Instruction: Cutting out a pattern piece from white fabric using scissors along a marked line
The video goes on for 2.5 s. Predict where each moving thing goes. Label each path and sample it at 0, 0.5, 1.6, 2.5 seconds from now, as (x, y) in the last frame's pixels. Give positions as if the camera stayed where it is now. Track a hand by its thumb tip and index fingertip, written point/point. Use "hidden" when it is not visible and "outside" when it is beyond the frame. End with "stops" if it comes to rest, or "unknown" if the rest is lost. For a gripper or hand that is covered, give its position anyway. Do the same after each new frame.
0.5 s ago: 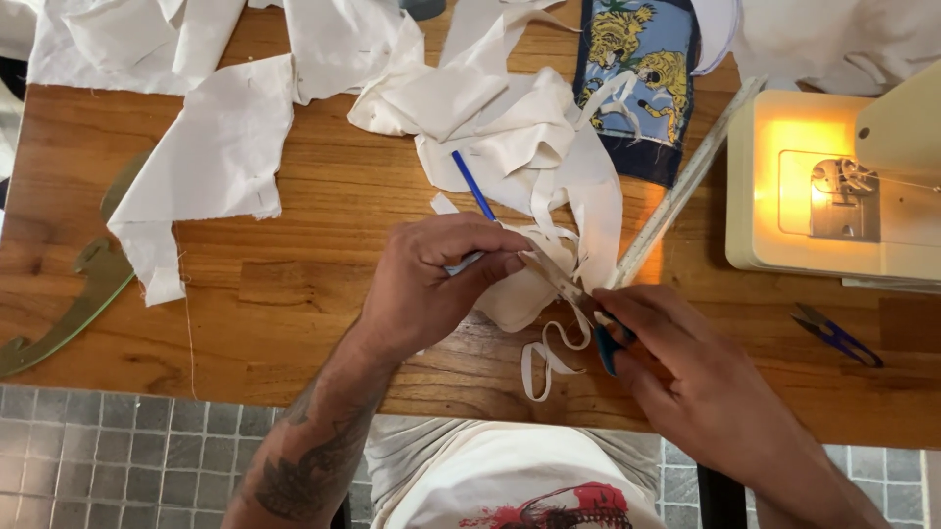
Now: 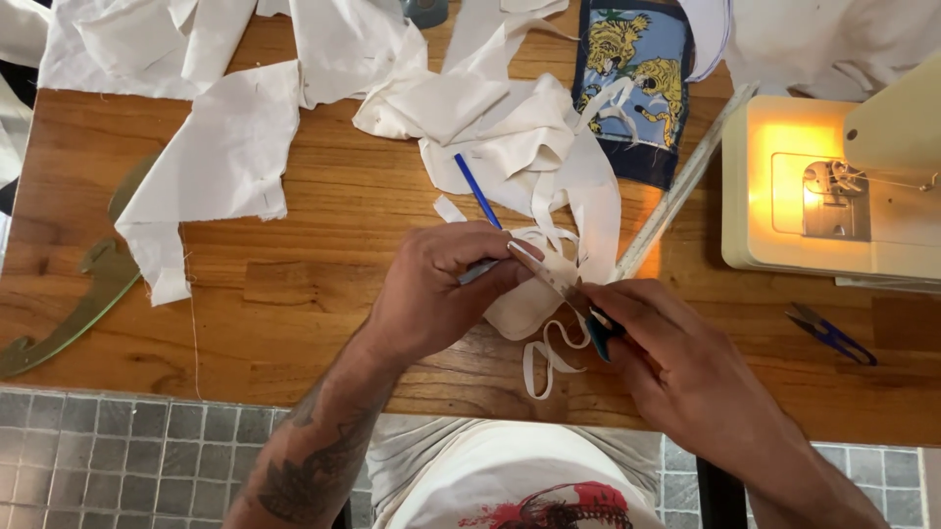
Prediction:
teal-handled scissors: (575, 298) (565, 294) (560, 269) hidden
white fabric pattern piece: (519, 297) (517, 303) (471, 244) (447, 278)
left hand: (528, 265)/(534, 262) (530, 268)/(543, 272) (446, 299)/(443, 227) (458, 300)/(416, 208)
right hand: (613, 342)/(582, 288) (583, 357)/(568, 288) (607, 316)/(530, 275) (483, 274)/(481, 255)

